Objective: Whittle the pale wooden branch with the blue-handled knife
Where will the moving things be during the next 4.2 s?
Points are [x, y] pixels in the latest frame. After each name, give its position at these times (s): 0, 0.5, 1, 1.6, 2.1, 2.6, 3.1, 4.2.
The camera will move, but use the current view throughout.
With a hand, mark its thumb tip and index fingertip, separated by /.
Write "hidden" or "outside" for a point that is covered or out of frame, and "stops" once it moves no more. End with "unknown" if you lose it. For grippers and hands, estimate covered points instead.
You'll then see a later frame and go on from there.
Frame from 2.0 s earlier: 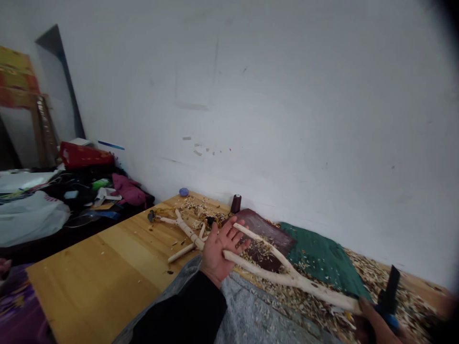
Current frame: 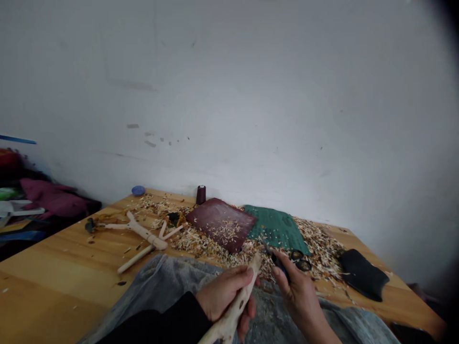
blue-handled knife: [281, 267] [267, 273] [261, 282] [261, 283] [262, 280] [264, 279] [261, 287] [262, 283]
left hand: [254, 270]/[260, 283] [243, 256]/[246, 267] [258, 281]/[252, 282] unknown
right hand: [274, 267]/[270, 253] [265, 275]/[259, 260] [264, 287]/[255, 268] [269, 288]/[254, 268] [271, 285]/[259, 271] [274, 285]/[261, 272] [269, 289]/[257, 279] [274, 286]/[262, 273]

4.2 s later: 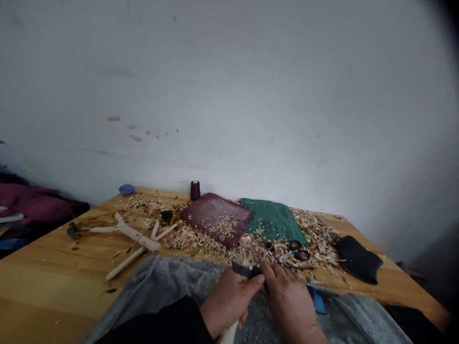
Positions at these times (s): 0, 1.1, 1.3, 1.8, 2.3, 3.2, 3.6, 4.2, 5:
pale forked wooden branch: [229, 334] [228, 335] [228, 336] [228, 337] [228, 337] [230, 334] [230, 338] [229, 339] [235, 317]
blue-handled knife: [261, 277] [262, 280] [262, 279] [261, 276] [263, 273] [261, 283] [261, 279] [261, 277] [272, 264]
left hand: [266, 276]/[262, 281] [262, 281]/[260, 287] [263, 281]/[262, 283] [262, 279]/[262, 286] [263, 271]/[256, 289] [261, 282]/[258, 292] [260, 283]/[259, 292] [261, 282]/[258, 293] [258, 285]/[253, 289]
right hand: [274, 280]/[261, 267] [270, 284]/[258, 275] [273, 283]/[260, 274] [275, 281]/[263, 272] [279, 281]/[266, 269] [268, 284]/[255, 275] [272, 283]/[261, 274] [273, 282]/[263, 273] [275, 267]/[268, 259]

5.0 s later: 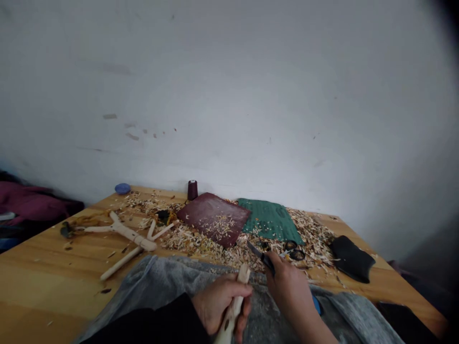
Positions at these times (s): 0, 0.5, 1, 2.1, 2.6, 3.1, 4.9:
pale forked wooden branch: [231, 315] [213, 294] [223, 268] hidden hidden [214, 282] [217, 268]
blue-handled knife: [268, 263] [244, 260] [239, 265] [233, 266] stops
left hand: [254, 284]/[249, 287] [236, 264]/[230, 267] [236, 265]/[229, 276] unknown
right hand: [271, 266]/[264, 258] [250, 262]/[238, 249] [247, 267]/[238, 258] [231, 272]/[228, 254] [233, 272]/[229, 251] [227, 270]/[230, 253] [232, 275]/[232, 277]

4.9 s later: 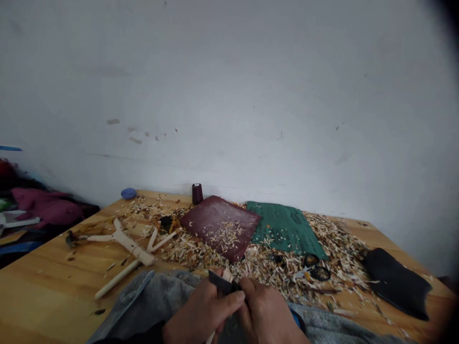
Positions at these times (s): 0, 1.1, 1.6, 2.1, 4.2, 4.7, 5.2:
pale forked wooden branch: [219, 294] [222, 292] [223, 291] [227, 289] hidden [219, 292] [221, 285]
blue-handled knife: [238, 290] [240, 290] [240, 290] [245, 281] [240, 292] [240, 290] [241, 286]
left hand: [242, 294]/[232, 301] [244, 299]/[235, 303] [243, 296]/[232, 311] [242, 295]/[236, 301] unknown
right hand: [239, 301]/[238, 303] [241, 299]/[241, 300] [243, 300]/[243, 302] [244, 287]/[246, 293] [237, 298]/[241, 307] [239, 296]/[241, 300] [242, 292]/[244, 297]

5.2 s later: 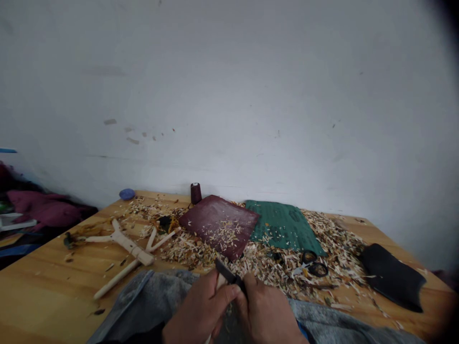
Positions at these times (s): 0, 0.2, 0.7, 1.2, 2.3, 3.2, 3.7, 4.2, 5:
pale forked wooden branch: [220, 283] [221, 284] [213, 315] hidden [220, 295] [219, 295] [223, 288] [218, 294] [220, 293]
left hand: [236, 286]/[229, 297] [243, 292]/[236, 291] [228, 302]/[228, 297] unknown
right hand: [241, 289]/[243, 294] [239, 284]/[244, 293] [236, 289]/[241, 295] [236, 297]/[239, 302] [237, 294]/[242, 296] [236, 295]/[243, 296] [243, 279]/[249, 286] [237, 297]/[239, 304] [243, 296]/[244, 296]

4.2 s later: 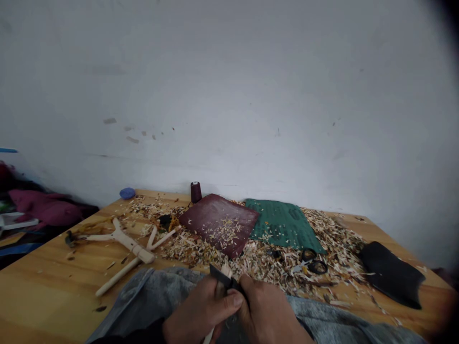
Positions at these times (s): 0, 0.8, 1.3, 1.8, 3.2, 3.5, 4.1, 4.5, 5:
left hand: [243, 293]/[233, 307] [242, 297]/[233, 306] [243, 292]/[236, 295] [243, 298]/[236, 307] [241, 294]/[236, 312] unknown
right hand: [237, 294]/[239, 301] [243, 293]/[243, 294] [243, 286]/[245, 291] [239, 292]/[242, 297] [240, 291]/[243, 292] [243, 291]/[244, 287] [239, 284]/[244, 293] [237, 289]/[244, 296] [235, 291]/[239, 294]

